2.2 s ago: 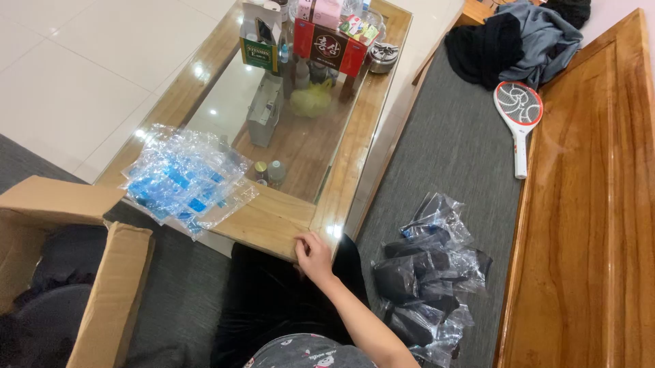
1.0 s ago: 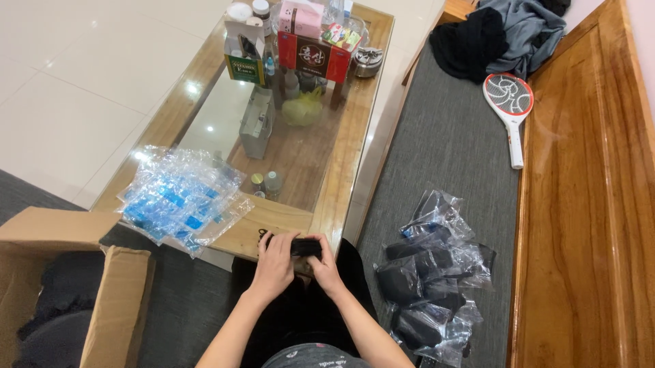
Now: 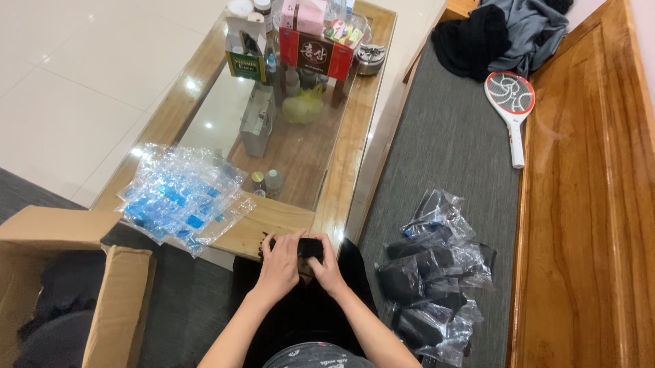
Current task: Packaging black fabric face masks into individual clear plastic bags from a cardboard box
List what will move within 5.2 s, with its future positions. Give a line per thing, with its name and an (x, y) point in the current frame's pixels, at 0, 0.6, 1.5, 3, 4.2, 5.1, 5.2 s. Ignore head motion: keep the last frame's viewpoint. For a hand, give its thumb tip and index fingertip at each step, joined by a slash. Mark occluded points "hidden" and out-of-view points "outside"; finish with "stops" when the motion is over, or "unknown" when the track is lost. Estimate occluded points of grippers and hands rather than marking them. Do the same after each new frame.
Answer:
stack of black face masks: (307, 247) (310, 227) (277, 245) (278, 246) (274, 245) (252, 248) (256, 248)
left hand: (283, 261)/(305, 230) (298, 253)/(262, 230) (289, 252)/(278, 241) (292, 253)/(284, 244) (297, 250)/(281, 241) (268, 246)/(254, 250) (271, 251)/(257, 247)
right hand: (311, 259)/(308, 240) (316, 235)/(324, 225) (297, 258)/(309, 233) (299, 257)/(298, 247) (305, 244)/(303, 243) (318, 238)/(329, 223) (315, 241)/(323, 227)

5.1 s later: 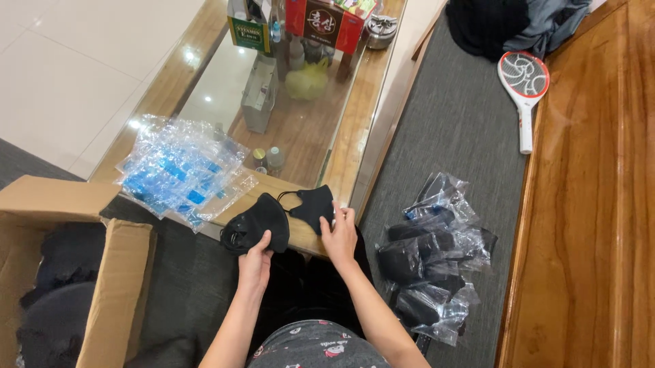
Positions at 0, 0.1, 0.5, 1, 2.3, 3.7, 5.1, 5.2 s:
stack of black face masks: (256, 227) (260, 227) (268, 229) (272, 228) (272, 228) (249, 230) (269, 227) (268, 227)
left hand: (272, 226)/(258, 229) (275, 230)/(261, 226) (283, 233)/(268, 224) (292, 228)/(268, 220) (290, 233)/(278, 221) (266, 230)/(253, 235) (284, 236)/(272, 228) (284, 235)/(272, 227)
right hand: (322, 219)/(334, 204) (319, 221)/(327, 208) (319, 219)/(325, 207) (306, 228)/(311, 211) (300, 237)/(305, 214) (327, 211)/(328, 208) (317, 216)/(323, 205) (318, 216)/(322, 205)

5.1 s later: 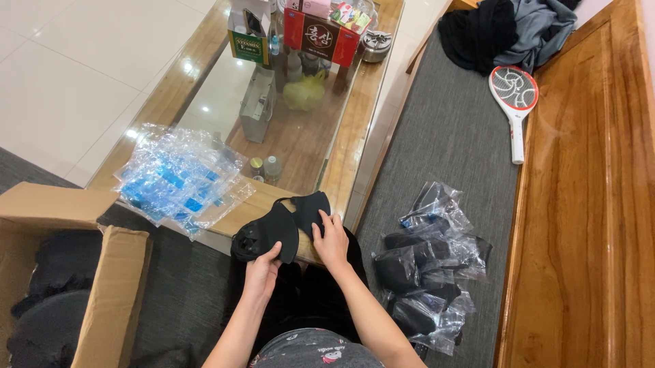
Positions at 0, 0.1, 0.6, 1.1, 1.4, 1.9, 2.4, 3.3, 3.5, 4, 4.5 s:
stack of black face masks: (266, 235) (266, 235) (266, 233) (267, 235) (267, 235) (252, 230) (251, 234) (259, 232) (262, 233) stops
left hand: (281, 244)/(269, 236) (281, 243)/(270, 235) (286, 237)/(269, 230) (288, 237)/(271, 228) (293, 239)/(277, 229) (270, 236)/(256, 233) (268, 242)/(255, 240) (275, 238)/(262, 230) (278, 238)/(264, 229) (287, 239)/(261, 230) (284, 244)/(273, 233)
right hand: (314, 224)/(320, 213) (315, 224)/(320, 213) (295, 240)/(299, 220) (293, 241)/(296, 238) (300, 236)/(302, 235) (319, 217)/(320, 217) (321, 223)/(332, 210) (313, 228)/(319, 215) (314, 228)/(319, 215) (299, 236)/(299, 221) (293, 239)/(296, 229)

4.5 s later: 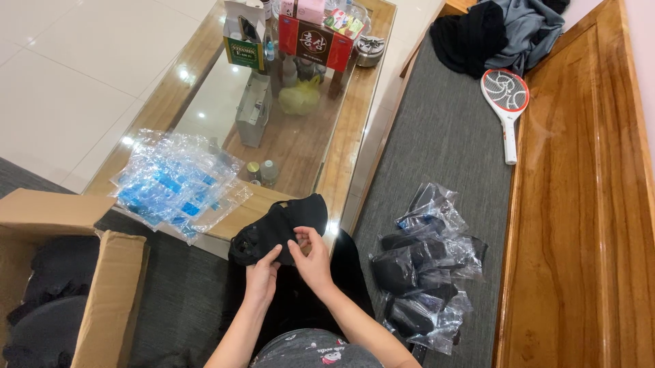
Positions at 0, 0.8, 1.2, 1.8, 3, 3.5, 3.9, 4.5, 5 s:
stack of black face masks: (263, 237) (238, 236) (232, 239) (250, 238) (259, 237) stops
black face mask: hidden (285, 224) (298, 218) (303, 215) (310, 213) stops
left hand: (282, 246)/(271, 236) (255, 244)/(244, 234) (247, 243)/(238, 241) (265, 247)/(252, 237) (276, 248)/(264, 236) (278, 247)/(266, 234) (282, 248)/(273, 234) stops
right hand: (291, 241)/(294, 231) (300, 226)/(303, 225) (313, 224)/(314, 223) (306, 229)/(312, 215) (290, 245)/(290, 228) (288, 243)/(291, 233) (289, 244)/(295, 222) (287, 245)/(289, 228) (286, 245)/(294, 225)

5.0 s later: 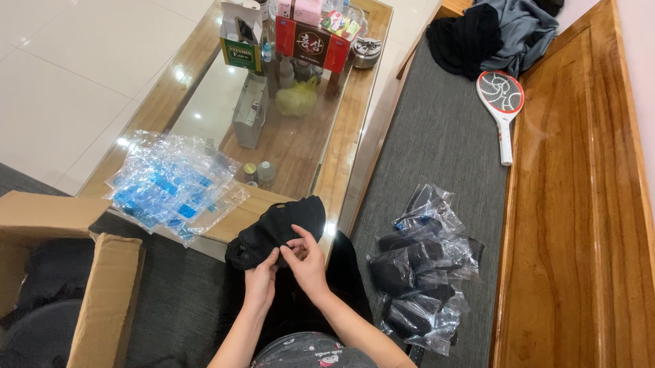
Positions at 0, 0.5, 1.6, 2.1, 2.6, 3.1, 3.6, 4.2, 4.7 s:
stack of black face masks: (259, 241) (260, 244) (235, 240) (255, 240) stops
left hand: (278, 249)/(269, 238) (284, 250)/(277, 240) (252, 240)/(232, 247) (269, 250)/(259, 238) (271, 249)/(260, 236) (273, 248)/(260, 235) (276, 247)/(266, 237) (281, 248)/(270, 234) (283, 246)/(274, 234)
right hand: (283, 248)/(291, 227) (291, 242)/(294, 242) (313, 224)/(320, 219) (307, 227)/(312, 213) (307, 227)/(313, 214) (307, 229)/(311, 213) (285, 246)/(291, 223) (290, 242)/(293, 243) (289, 240)/(292, 220)

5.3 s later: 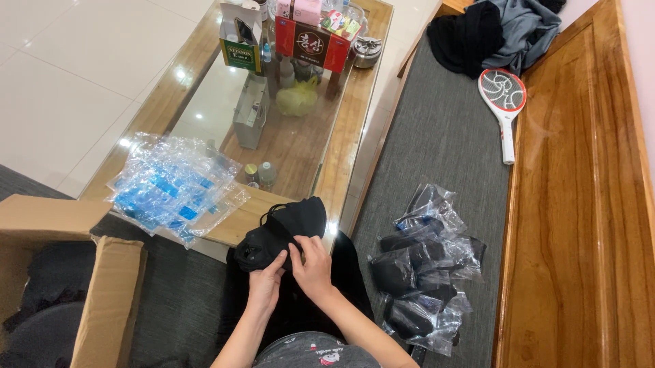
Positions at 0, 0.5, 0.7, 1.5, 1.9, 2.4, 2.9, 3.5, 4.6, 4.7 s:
stack of black face masks: (261, 247) (229, 241) (227, 243) (256, 242) (262, 243) (263, 243) (263, 244) (262, 244) (226, 245) (228, 246)
black face mask: hidden (289, 221) (301, 219) (304, 217) (305, 216) (307, 216) (308, 215) (308, 215) hidden hidden
left hand: (285, 254)/(275, 239) (249, 237)/(243, 249) (242, 253)/(232, 249) (274, 246)/(259, 238) (275, 253)/(263, 239) (279, 253)/(270, 240) (279, 252)/(267, 238) (280, 253)/(267, 240) (242, 252)/(227, 246) (244, 253)/(225, 243)
right hand: (292, 245)/(293, 240) (303, 228)/(308, 226) (312, 227)/(314, 226) (305, 236)/(309, 222) (304, 236)/(310, 220) (305, 235)/(309, 220) (304, 233)/(302, 222) (291, 248)/(289, 234) (307, 228)/(312, 230) (309, 230)/(314, 230)

